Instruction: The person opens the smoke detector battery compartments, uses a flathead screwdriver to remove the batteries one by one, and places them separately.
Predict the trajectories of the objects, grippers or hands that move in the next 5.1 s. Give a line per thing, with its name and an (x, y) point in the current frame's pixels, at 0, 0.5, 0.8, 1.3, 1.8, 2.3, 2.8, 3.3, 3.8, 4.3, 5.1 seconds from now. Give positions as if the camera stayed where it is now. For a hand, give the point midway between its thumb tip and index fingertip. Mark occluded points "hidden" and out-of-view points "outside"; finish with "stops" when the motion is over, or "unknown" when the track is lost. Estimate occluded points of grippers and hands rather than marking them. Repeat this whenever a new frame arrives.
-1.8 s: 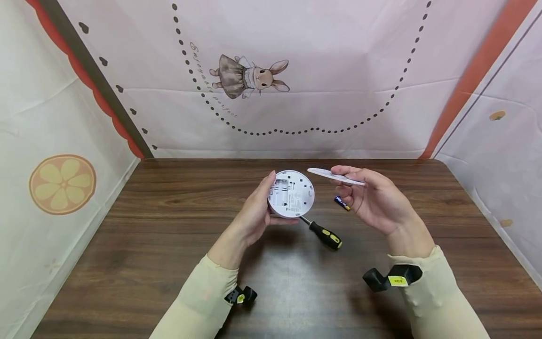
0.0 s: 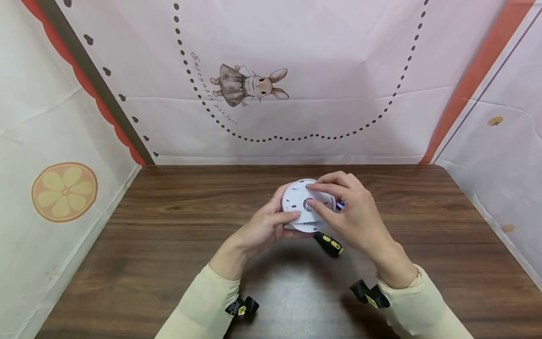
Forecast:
white round smoke detector: (305, 207) (301, 204) (302, 204) (301, 202) (300, 199) (300, 197) (297, 194) (294, 192) (292, 198) (292, 199) (285, 233)
white smoke detector back plate: (309, 202) (305, 200) (305, 200) (304, 199) (303, 197) (301, 195) (299, 191) (295, 188) (292, 186) hidden hidden
left hand: (300, 197) (295, 194) (296, 195) (294, 193) (290, 191) (289, 188) (287, 184) (281, 178) (277, 176) (278, 199) (273, 222)
right hand: (306, 197) (303, 205) (304, 206) (304, 205) (307, 200) (306, 196) (304, 192) (300, 193) (301, 202) (302, 197) (290, 230)

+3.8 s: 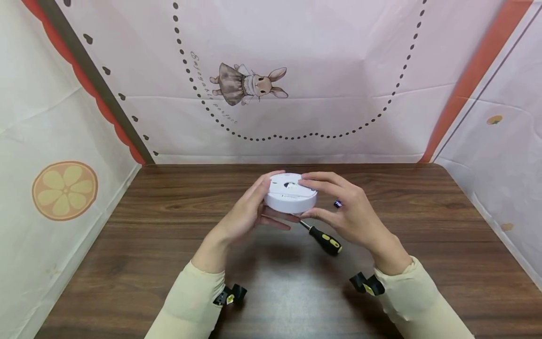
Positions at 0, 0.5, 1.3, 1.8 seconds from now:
white round smoke detector: (290, 197) (291, 198) (284, 231) (284, 236)
left hand: (276, 175) (277, 198) (273, 221) (278, 239)
right hand: (300, 200) (301, 196) (289, 229) (287, 236)

